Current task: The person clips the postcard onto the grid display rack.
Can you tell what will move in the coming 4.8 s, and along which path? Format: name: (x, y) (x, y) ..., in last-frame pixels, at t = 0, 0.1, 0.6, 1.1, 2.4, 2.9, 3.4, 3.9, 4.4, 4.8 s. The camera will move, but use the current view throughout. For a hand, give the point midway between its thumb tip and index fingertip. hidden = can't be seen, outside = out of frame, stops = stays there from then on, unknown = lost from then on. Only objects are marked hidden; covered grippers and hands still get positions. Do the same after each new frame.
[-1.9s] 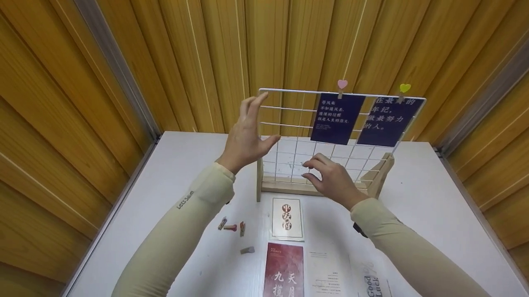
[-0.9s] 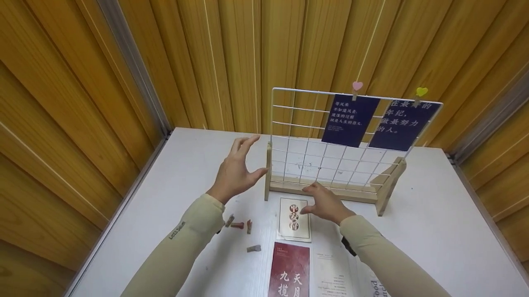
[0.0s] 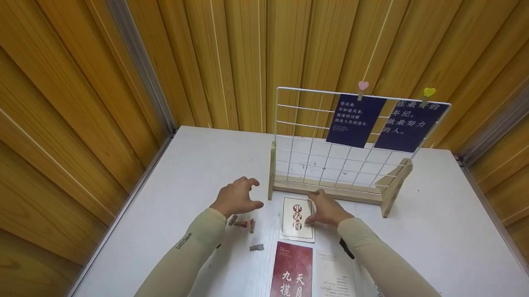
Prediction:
cream postcard with red emblem: (298, 219) (298, 219) (298, 219) (297, 220) (299, 216) (303, 207) (304, 208) (306, 206) (304, 195) (305, 191)
wooden clip with orange heart: (252, 225) (252, 225) hidden hidden hidden hidden hidden (260, 202) (260, 191) (261, 185)
left hand: (266, 197) (264, 202) (259, 220) (258, 223) (261, 218) (263, 216) (264, 210) (266, 204) (265, 192) (267, 187)
right hand: (311, 210) (311, 211) (309, 215) (308, 214) (316, 205) (322, 197) (323, 196) (325, 195) (325, 188) (325, 185)

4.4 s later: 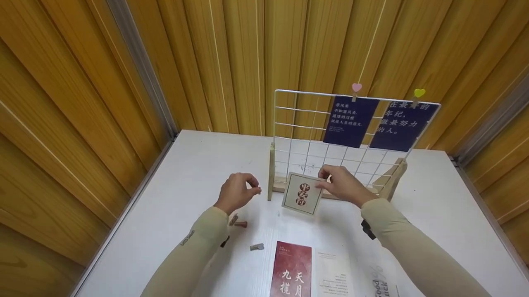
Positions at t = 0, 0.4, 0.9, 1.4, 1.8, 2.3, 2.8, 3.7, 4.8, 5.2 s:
cream postcard with red emblem: (303, 194) (303, 190) (303, 185) (302, 176) (301, 167) (300, 154) (300, 141) (299, 121) (299, 116) (299, 116)
wooden clip with orange heart: (260, 191) (261, 184) (263, 178) (266, 172) (269, 166) (270, 161) (267, 163) (265, 167) (266, 164) (268, 163)
left hand: (264, 192) (266, 187) (269, 181) (271, 176) (274, 170) (275, 166) (273, 166) (269, 170) (272, 167) (273, 166)
right hand: (322, 187) (322, 184) (322, 179) (322, 170) (322, 162) (320, 148) (319, 133) (319, 113) (317, 103) (317, 103)

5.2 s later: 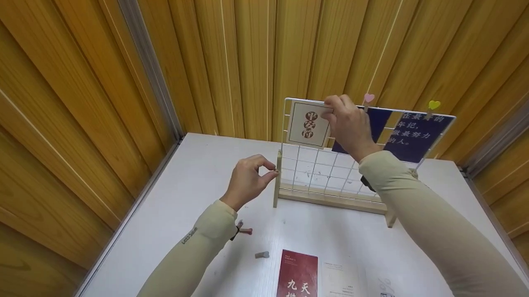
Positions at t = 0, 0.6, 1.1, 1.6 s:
wooden clip with orange heart: (276, 172) (291, 132) (304, 99) (311, 96)
left hand: (282, 174) (295, 136) (308, 103) (315, 98)

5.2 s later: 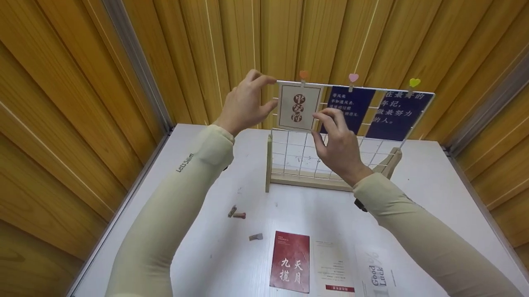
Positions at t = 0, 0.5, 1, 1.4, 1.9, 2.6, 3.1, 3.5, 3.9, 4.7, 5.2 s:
left hand: (282, 96) (275, 125) (272, 159) (270, 176) (269, 194) (270, 208) (267, 211) (265, 217) (266, 225) (268, 232) (265, 234)
right hand: (317, 126) (313, 143) (311, 166) (310, 182) (303, 205) (301, 238) (299, 244) (298, 245) (298, 245) (300, 247) (298, 242)

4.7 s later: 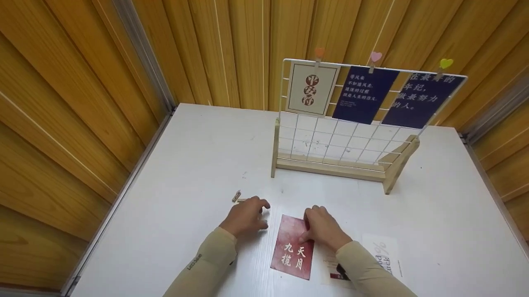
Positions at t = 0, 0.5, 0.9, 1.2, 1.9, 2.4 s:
red postcard with white characters: (293, 247) (291, 241) (292, 237) (292, 234) (292, 224) (292, 216)
right hand: (306, 235) (304, 230) (307, 223) (308, 220) (309, 209) (309, 203)

